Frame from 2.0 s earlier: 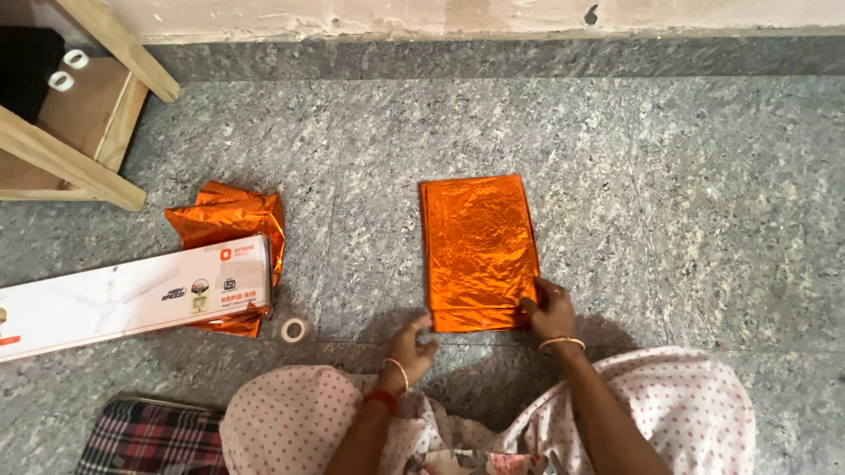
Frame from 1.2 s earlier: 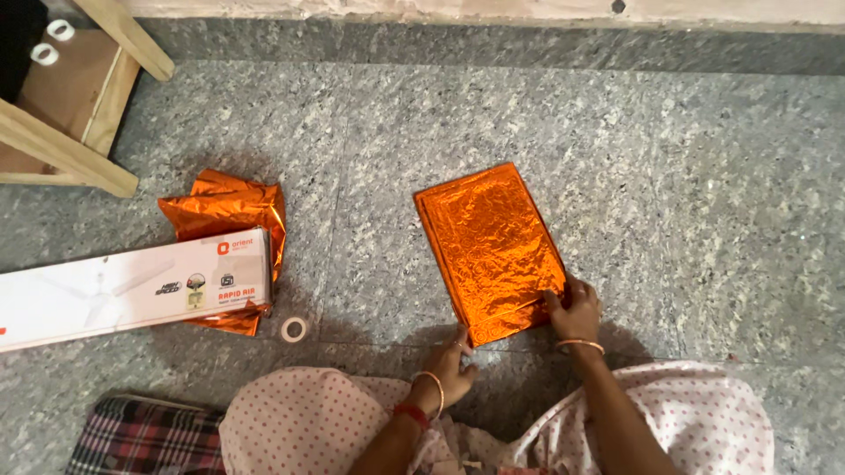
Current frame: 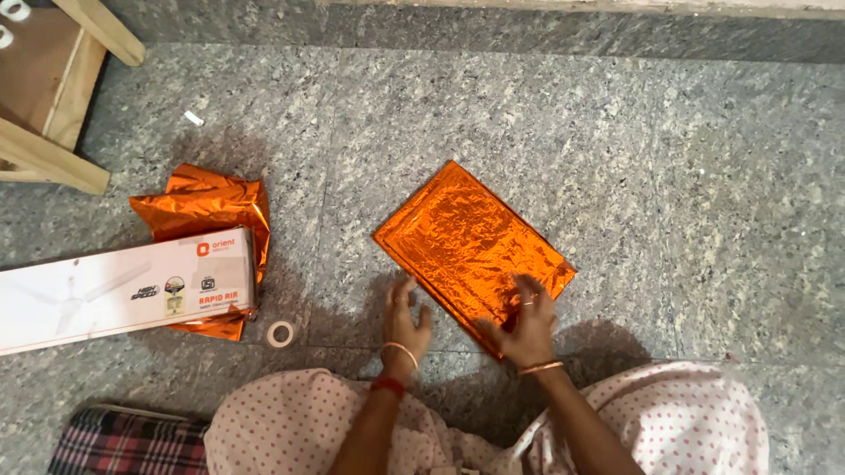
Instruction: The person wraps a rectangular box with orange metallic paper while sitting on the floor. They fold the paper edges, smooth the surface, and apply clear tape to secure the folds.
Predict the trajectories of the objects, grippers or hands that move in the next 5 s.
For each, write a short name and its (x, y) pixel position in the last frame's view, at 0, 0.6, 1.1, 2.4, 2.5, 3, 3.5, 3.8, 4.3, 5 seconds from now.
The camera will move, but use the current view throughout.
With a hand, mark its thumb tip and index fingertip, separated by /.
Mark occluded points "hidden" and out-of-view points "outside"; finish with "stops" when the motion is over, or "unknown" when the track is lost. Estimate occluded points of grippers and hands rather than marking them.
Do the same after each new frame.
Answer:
left hand: (422, 307)/(410, 278) (385, 301)/(370, 260) (395, 332)/(372, 295) (400, 336)/(377, 299) (399, 339)/(380, 303) (405, 341)/(386, 302) (447, 245)/(443, 202) (467, 246)/(441, 205) (468, 255)/(436, 202) (467, 267)/(432, 208)
right hand: (489, 324)/(522, 280) (528, 301)/(570, 276) (518, 312)/(557, 290) (523, 321)/(565, 291) (523, 314)/(564, 291) (531, 311)/(556, 282) (490, 326)/(496, 287) (491, 306)/(493, 287) (464, 213)/(465, 185) (473, 227)/(478, 197)

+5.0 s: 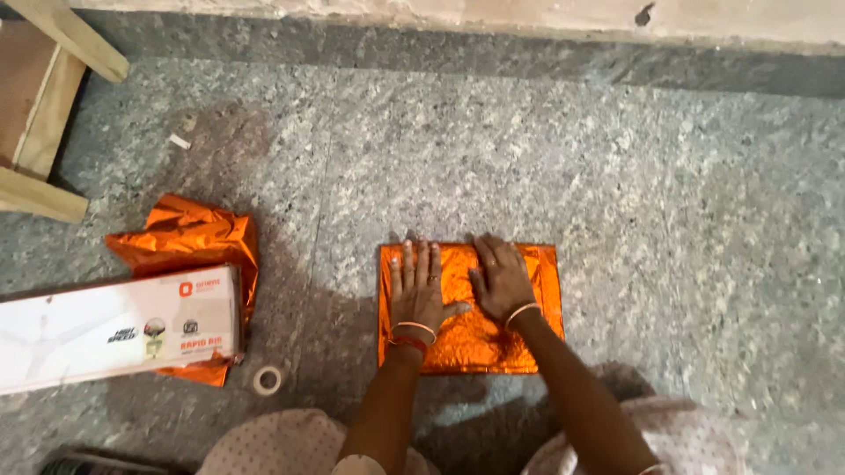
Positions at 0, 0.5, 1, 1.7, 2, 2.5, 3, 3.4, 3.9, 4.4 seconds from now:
smaller orange foil-wrapped package: (467, 307) (470, 322) (465, 314) (456, 302) (477, 304) (488, 303) (505, 316) (470, 323) stops
left hand: (465, 308)/(430, 246) (468, 336)/(443, 292) (427, 374)/(385, 343) (426, 386)/(397, 356) (468, 412)/(462, 381) (414, 377)/(397, 337) (383, 352)/(405, 337) (396, 353)/(390, 335) (440, 388)/(438, 362) (428, 390)/(441, 359)
right hand: (472, 269)/(478, 237) (475, 357)/(483, 314) (510, 357)/(547, 300) (520, 342)/(548, 306) (530, 330)/(558, 307) (520, 332)/(519, 328) (521, 388)/(516, 375) (473, 398)/(467, 383) (494, 379)/(482, 347) (479, 397)/(457, 368)

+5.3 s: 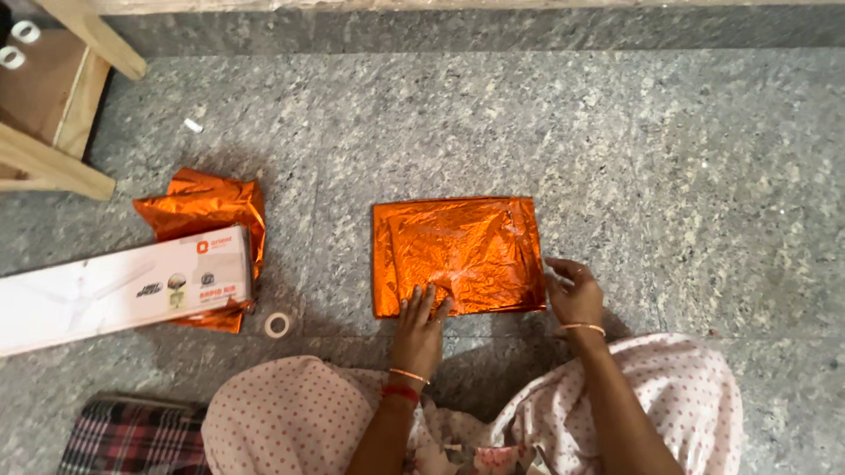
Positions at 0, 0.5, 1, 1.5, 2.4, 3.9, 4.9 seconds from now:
left hand: (434, 326)/(447, 301) (451, 318)/(447, 297) (459, 318)/(452, 285) (469, 332)/(465, 292) (468, 332)/(463, 292) (506, 230)/(503, 231) (508, 235)/(501, 242)
right hand: (543, 277)/(547, 266) (516, 286)/(542, 278) (505, 289)/(517, 260) (494, 295)/(505, 259) (518, 261)/(518, 237) (520, 253)/(529, 254) (520, 251)/(518, 242)

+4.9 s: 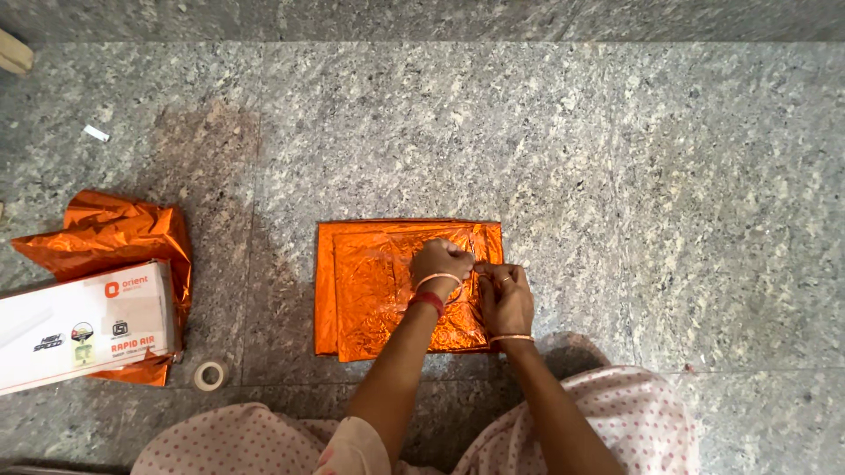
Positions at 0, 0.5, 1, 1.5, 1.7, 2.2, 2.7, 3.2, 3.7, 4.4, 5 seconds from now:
smaller orange foil-wrapped package: (411, 292) (411, 292) (411, 292) (411, 292) (411, 292) (411, 292) (411, 292) (419, 299) (411, 299) (410, 312) (374, 321)
left hand: (472, 256)/(465, 263) (473, 260)/(460, 266) (460, 246)/(461, 248) (474, 256)/(469, 257) (468, 256)/(463, 255) (462, 252)/(460, 249) (450, 249)/(445, 241) (323, 366)/(319, 355) (348, 349)/(338, 331) (335, 343)/(331, 333) (277, 349)/(276, 332)
right hand: (483, 280)/(482, 270) (482, 279)/(480, 264) (484, 277)/(481, 264) (482, 277)/(492, 267) (481, 277)/(491, 266) (478, 278)/(494, 266) (481, 276)/(502, 264) (487, 283)/(505, 264) (486, 319)/(504, 300) (485, 333)/(506, 302) (462, 374)/(442, 351)

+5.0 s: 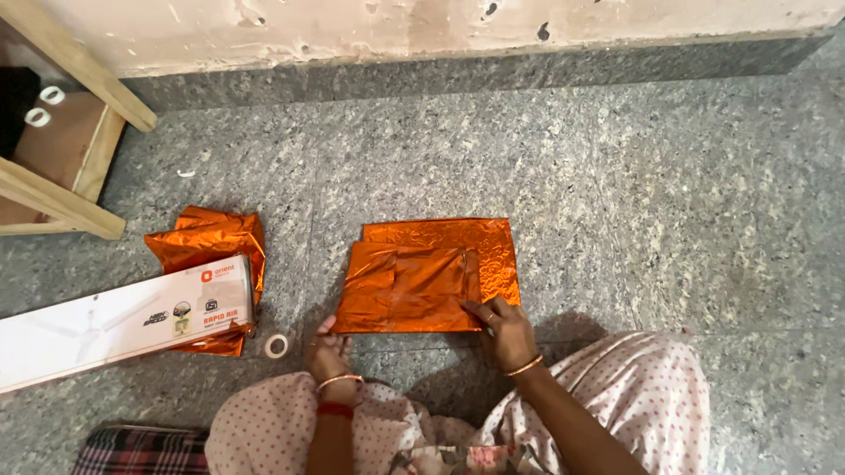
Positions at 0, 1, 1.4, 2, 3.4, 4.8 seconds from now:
smaller orange foil-wrapped package: (411, 288) (413, 304) (424, 297) (443, 301) (432, 272) (434, 275)
left hand: (330, 333)/(329, 319) (347, 315)/(346, 295) (353, 315)/(350, 297) (374, 306)/(372, 303) (390, 324)/(386, 307) (394, 334)/(384, 304)
right hand: (483, 325)/(465, 303) (481, 308)/(481, 281) (494, 301)/(498, 283) (517, 284)/(518, 279) (472, 323)/(468, 315) (495, 309)/(503, 281)

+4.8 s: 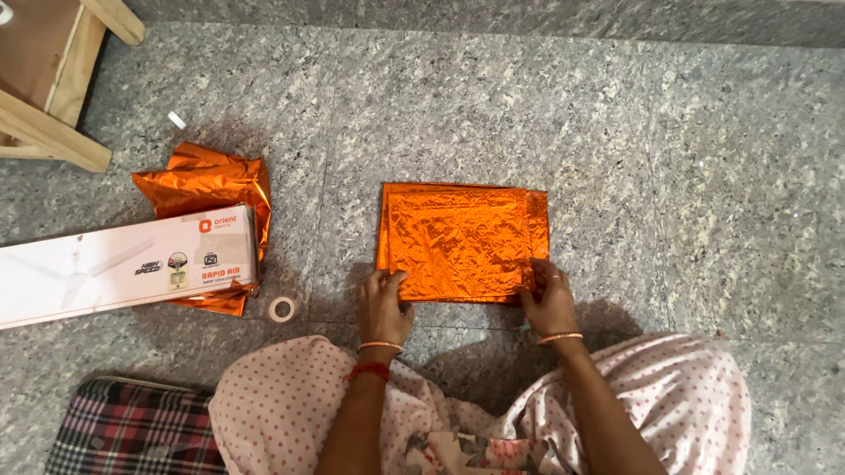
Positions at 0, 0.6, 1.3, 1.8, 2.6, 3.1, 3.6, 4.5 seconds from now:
smaller orange foil-wrapped package: (459, 247) (465, 239) (454, 287) stops
left hand: (411, 308)/(403, 275) (400, 288)/(401, 271) (396, 248)/(377, 223) (459, 303)/(418, 258) (462, 302)/(419, 257) (460, 304)/(418, 257) (453, 303)/(420, 261) (504, 285)/(502, 281)
right hand: (523, 290)/(536, 260) (545, 290)/(536, 263) (535, 268)/(535, 263) (511, 266)/(508, 245) (503, 245)/(498, 242) (502, 249)/(498, 243) (545, 285)/(542, 273) (516, 295)/(526, 285)

